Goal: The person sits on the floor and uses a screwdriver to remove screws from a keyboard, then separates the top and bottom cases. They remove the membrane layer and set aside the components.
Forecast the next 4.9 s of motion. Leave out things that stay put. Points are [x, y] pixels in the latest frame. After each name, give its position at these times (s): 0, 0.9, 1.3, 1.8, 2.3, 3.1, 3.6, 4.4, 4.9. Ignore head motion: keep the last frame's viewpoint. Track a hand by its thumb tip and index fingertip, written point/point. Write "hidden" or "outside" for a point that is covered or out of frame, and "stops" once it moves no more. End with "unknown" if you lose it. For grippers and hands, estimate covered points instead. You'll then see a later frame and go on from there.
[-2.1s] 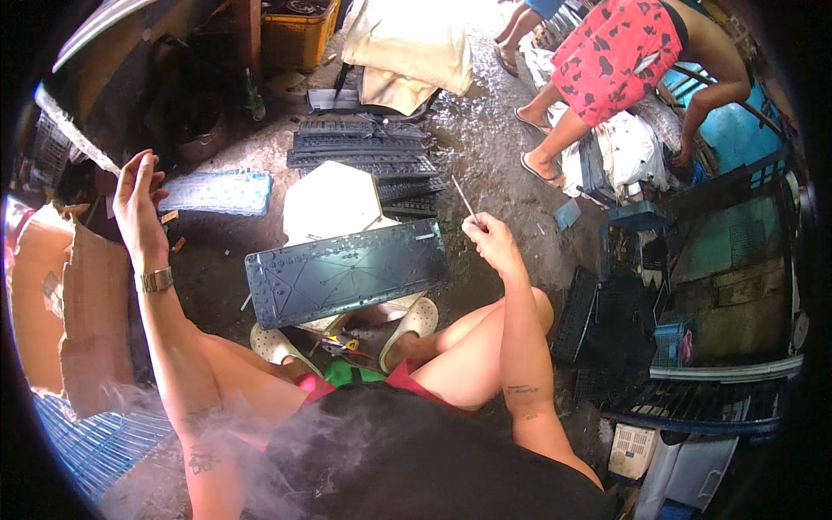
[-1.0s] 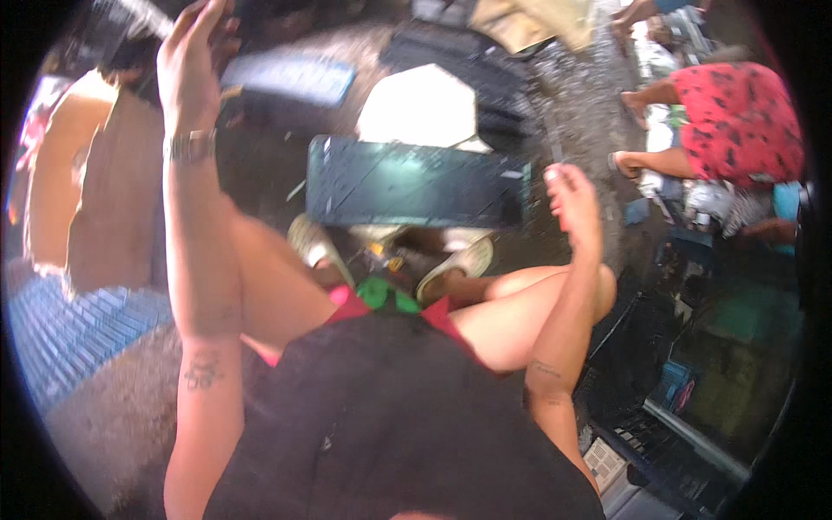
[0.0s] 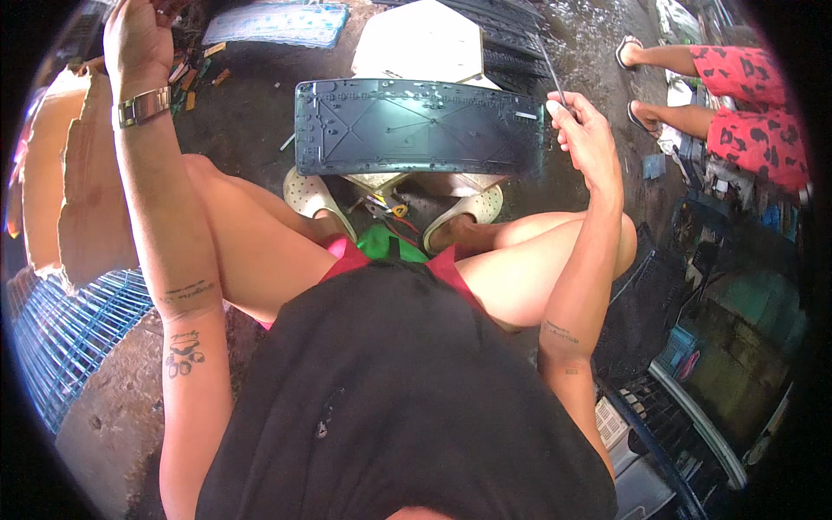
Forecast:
red-handled screwdriver: [563, 99] [555, 106] [543, 116] [533, 94] [547, 72] [550, 84] outside outside [512, 92]
right hand: [549, 107]/[548, 102] [546, 118]/[545, 110] [531, 124]/[534, 118] [527, 111]/[529, 103] [534, 76]/[526, 69] [534, 91]/[529, 78] [456, 19]/[461, 18] outside [501, 109]/[505, 80]

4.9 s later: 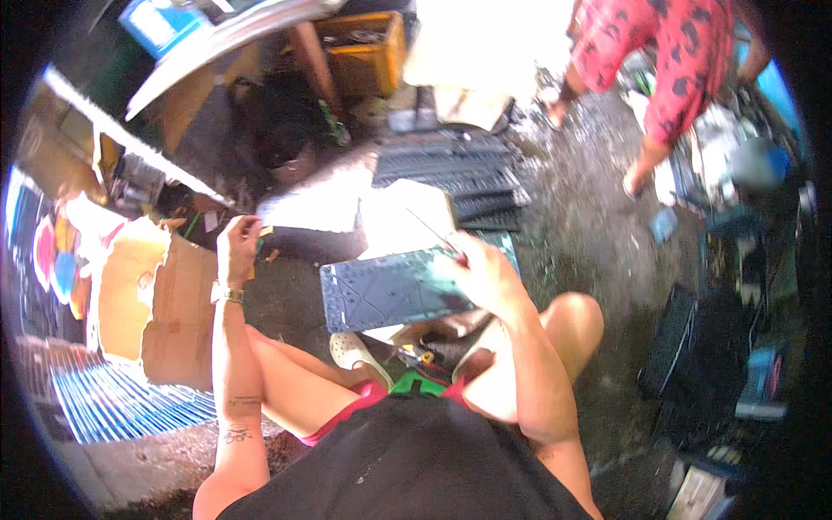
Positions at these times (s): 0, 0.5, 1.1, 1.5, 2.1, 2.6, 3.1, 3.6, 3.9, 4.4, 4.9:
red-handled screwdriver: [449, 246] [470, 246] [458, 232] [517, 232] hidden hidden [656, 305] [429, 284] [425, 272] stops
black keyboard bottom case: [413, 285] [413, 285] [413, 285] [427, 287] [504, 198] [736, 363] hidden hidden hidden hidden hidden
left hand: [258, 222]/[257, 221] [263, 233]/[266, 228] [403, 423]/[408, 420] [347, 328]/[343, 320] [259, 213]/[270, 201] [280, 198]/[292, 185] [328, 228]/[333, 212] [308, 243]/[306, 231] [308, 255]/[308, 236] [319, 260]/[320, 239] [328, 246]/[330, 230]
right hand: [441, 262]/[444, 238] [482, 263]/[487, 252] [478, 245]/[480, 238] [511, 245]/[517, 246] [611, 266]/[614, 252] [589, 450]/[583, 459] [638, 312]/[646, 307] [435, 283]/[440, 276] [426, 284]/[433, 280] [455, 275]/[466, 258] [472, 279]/[473, 258]

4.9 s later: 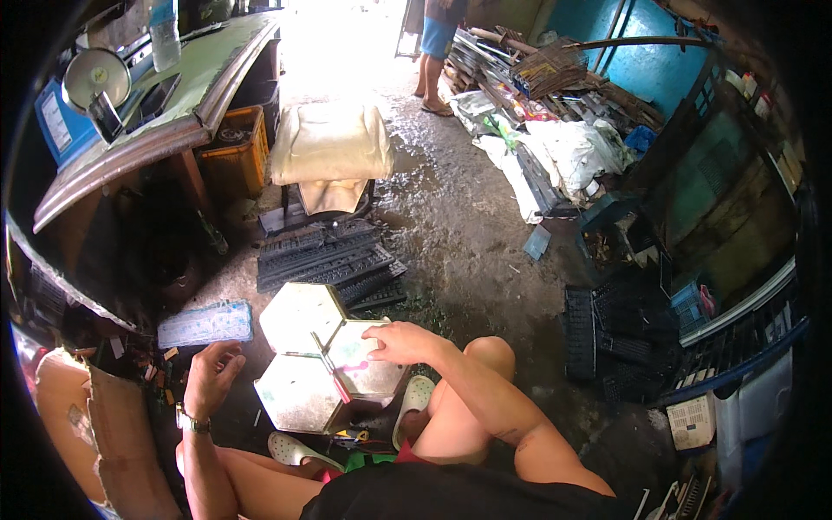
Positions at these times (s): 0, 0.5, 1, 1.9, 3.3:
clear plastic water bottle: [164, 29] [164, 29] [164, 29] outside [328, 426]
left hand: [240, 361]/[237, 345] [177, 226]/[179, 213] outside outside [322, 469]/[330, 404]
right hand: [374, 356]/[369, 337] [384, 349]/[378, 326] [388, 355]/[381, 335] [389, 294]/[392, 279] [361, 444]/[324, 451]

